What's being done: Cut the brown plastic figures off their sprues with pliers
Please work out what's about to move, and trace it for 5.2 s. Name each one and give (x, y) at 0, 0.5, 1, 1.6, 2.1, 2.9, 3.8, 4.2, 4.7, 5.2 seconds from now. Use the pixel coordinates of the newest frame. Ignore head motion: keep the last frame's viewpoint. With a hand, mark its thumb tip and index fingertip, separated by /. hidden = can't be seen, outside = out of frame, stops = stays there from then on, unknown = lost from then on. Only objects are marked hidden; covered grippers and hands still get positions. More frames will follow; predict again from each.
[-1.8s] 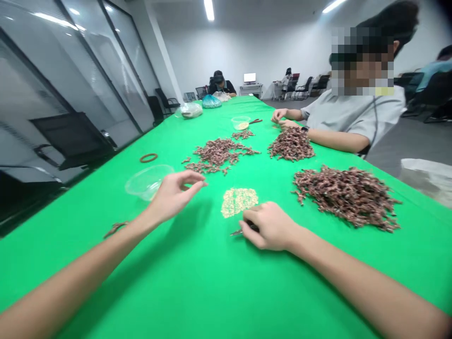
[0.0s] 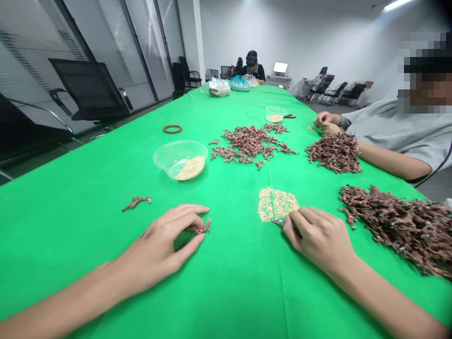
small metal cutting pliers: (282, 223) (284, 224) (283, 224) (284, 234) (283, 252) (284, 255) (282, 263) (281, 260) (288, 239) (283, 248)
brown plastic figure: (201, 229) (197, 227) (197, 227) (204, 231) (218, 244) (246, 271) (247, 275) (247, 274) (254, 236) (265, 245)
left hand: (201, 236)/(204, 235) (202, 233)/(203, 234) (202, 234)/(203, 235) (210, 236)/(212, 241) (266, 257)/(274, 249) (268, 263)/(267, 259) (270, 273)/(268, 269) (267, 269)/(266, 265) (267, 236)/(272, 231) (276, 252)/(272, 247)
right hand: (288, 219)/(295, 227) (290, 218)/(293, 225) (288, 218)/(293, 226) (290, 226)/(300, 248) (289, 250)/(294, 270) (290, 248)/(289, 258) (289, 254)/(286, 259) (287, 249)/(286, 263) (292, 231)/(292, 249) (292, 241)/(288, 249)

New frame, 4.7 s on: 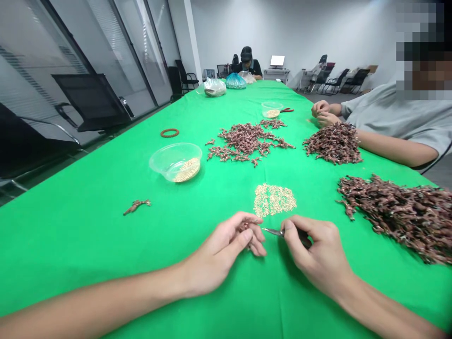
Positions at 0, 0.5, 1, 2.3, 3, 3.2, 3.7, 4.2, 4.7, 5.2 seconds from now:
small metal cutting pliers: (281, 234) (276, 243) (278, 241) (274, 275) (270, 279) (269, 279) (271, 279) (277, 296) (277, 283) (271, 276)
brown plastic figure: (246, 233) (258, 241) (256, 241) (249, 220) (249, 222) (248, 221) (238, 232) (230, 248) (191, 188) (162, 301)
left hand: (258, 232)/(264, 227) (267, 247)/(265, 243) (268, 248)/(259, 245) (251, 222)/(256, 226) (252, 222)/(255, 229) (251, 219)/(253, 227) (241, 222)/(243, 227) (266, 254)/(269, 253) (216, 181)/(214, 182) outside/(222, 316)
right hand: (285, 226)/(286, 243) (284, 236)/(281, 244) (283, 236)/(281, 242) (275, 257)/(275, 280) (268, 258)/(276, 284) (269, 259)/(275, 284) (269, 258)/(270, 284) (271, 270)/(277, 298) (275, 262)/(276, 290) (275, 266)/(279, 282)

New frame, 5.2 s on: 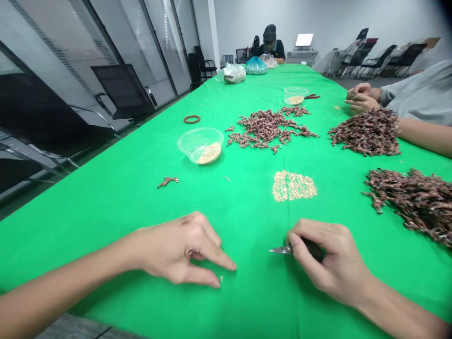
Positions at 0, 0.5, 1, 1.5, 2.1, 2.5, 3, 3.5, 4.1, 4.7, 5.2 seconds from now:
small metal cutting pliers: (286, 250) (284, 250) (298, 229) (294, 221) (293, 223) (294, 223) (294, 223) (292, 225) (295, 225) (304, 214) (302, 216)
brown plastic figure: (192, 253) hidden hidden hidden hidden hidden hidden hidden (254, 214) (249, 217) (247, 219)
left hand: (221, 286)/(240, 273) (228, 275)/(227, 280) (290, 207)/(276, 225) (284, 201)/(270, 221) (284, 203)/(271, 221) (283, 201)/(271, 221) (284, 202)/(272, 221) (284, 203)/(274, 220) (285, 204)/(273, 222) (272, 224)/(277, 213) (272, 231)/(271, 225)
right hand: (291, 241)/(294, 256) (288, 240)/(290, 253) (306, 229)/(294, 242) (299, 226)/(297, 234) (298, 228)/(296, 233) (298, 229)/(297, 233) (297, 229)/(297, 234) (296, 230)/(297, 238) (298, 225)/(298, 235) (309, 215)/(308, 226) (308, 215)/(306, 226)

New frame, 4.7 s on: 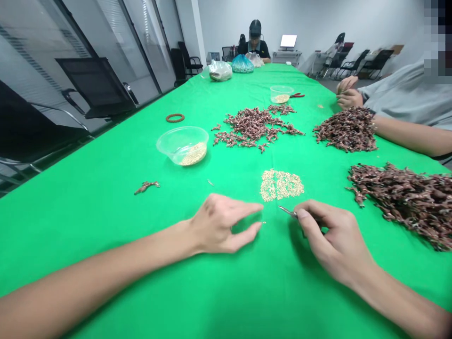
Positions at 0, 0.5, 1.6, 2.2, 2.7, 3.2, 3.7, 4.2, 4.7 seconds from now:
small metal cutting pliers: (292, 214) (291, 216) (284, 235) (283, 235) (284, 239) (284, 238) (290, 222) (288, 227) (287, 229)
brown plastic figure: (237, 221) (235, 223) (228, 240) (229, 239) (229, 245) (240, 227) (249, 213) (268, 222) (268, 225)
left hand: (261, 227)/(265, 215) (261, 234)/(260, 228) (265, 235)/(271, 230) (267, 238)/(269, 233) (266, 240)/(271, 234) (262, 238)/(271, 233) (262, 219)/(263, 205) (280, 231)/(271, 219) (279, 237)/(270, 222)
right hand: (298, 215)/(297, 226) (296, 215)/(295, 226) (289, 232)/(291, 245) (289, 233)/(290, 241) (288, 232)/(293, 249) (286, 231)/(299, 253) (295, 218)/(304, 241) (294, 221)/(304, 241) (293, 223)/(307, 244)

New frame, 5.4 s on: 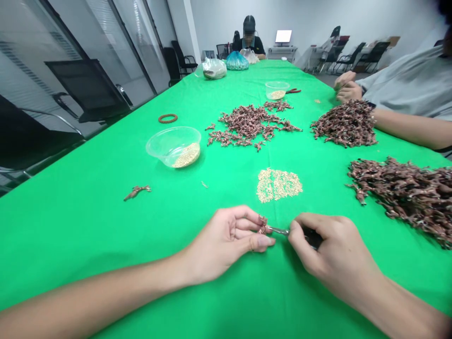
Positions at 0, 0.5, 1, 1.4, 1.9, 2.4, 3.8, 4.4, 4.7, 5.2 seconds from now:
small metal cutting pliers: (285, 233) (285, 233) (286, 234) (284, 244) (286, 253) (286, 252) (283, 234) (282, 235) (282, 237) (306, 199)
brown plastic figure: (263, 228) (265, 231) (238, 227) (241, 250) hidden hidden (259, 229) (260, 234) (261, 235) hidden
left hand: (276, 243)/(265, 228) (278, 251)/(266, 232) (262, 244)/(254, 233) (267, 250)/(269, 239) (265, 259)/(269, 253) (265, 257)/(271, 252) (277, 247)/(271, 230) (280, 257)/(273, 235) (280, 258)/(276, 239) (264, 218)/(264, 229)
right hand: (290, 227)/(306, 249) (290, 225)/(305, 247) (291, 225)/(302, 253) (287, 235)/(308, 263) (285, 244)/(310, 267) (285, 245)/(307, 266) (291, 228)/(309, 251) (289, 228)/(307, 250) (289, 230)/(307, 252) (310, 198)/(313, 202)

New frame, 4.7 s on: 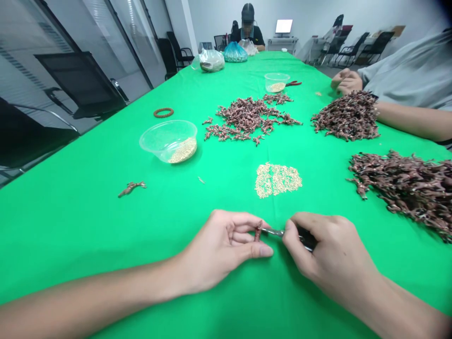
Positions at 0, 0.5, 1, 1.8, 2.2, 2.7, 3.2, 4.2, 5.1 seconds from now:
small metal cutting pliers: (280, 234) (305, 194) (302, 194) (287, 232) (284, 235) (285, 239) (286, 238) (285, 242) (287, 233)
brown plastic figure: (258, 232) hidden hidden (235, 233) (237, 238) (237, 246) (241, 244) (240, 245) (239, 221)
left hand: (278, 255)/(274, 235) (261, 215)/(262, 225) (265, 221)/(265, 230) (264, 235)/(264, 218) (264, 236)/(267, 226) (263, 243)/(272, 237) (261, 243)/(272, 236) (264, 247)/(272, 242) (261, 237)/(261, 230)
right hand: (287, 226)/(306, 248) (310, 193)/(313, 197) (307, 190)/(316, 195) (284, 223)/(291, 253) (283, 226)/(287, 254) (283, 232)/(290, 255) (284, 228)/(297, 255) (285, 227)/(295, 258) (289, 225)/(300, 250)

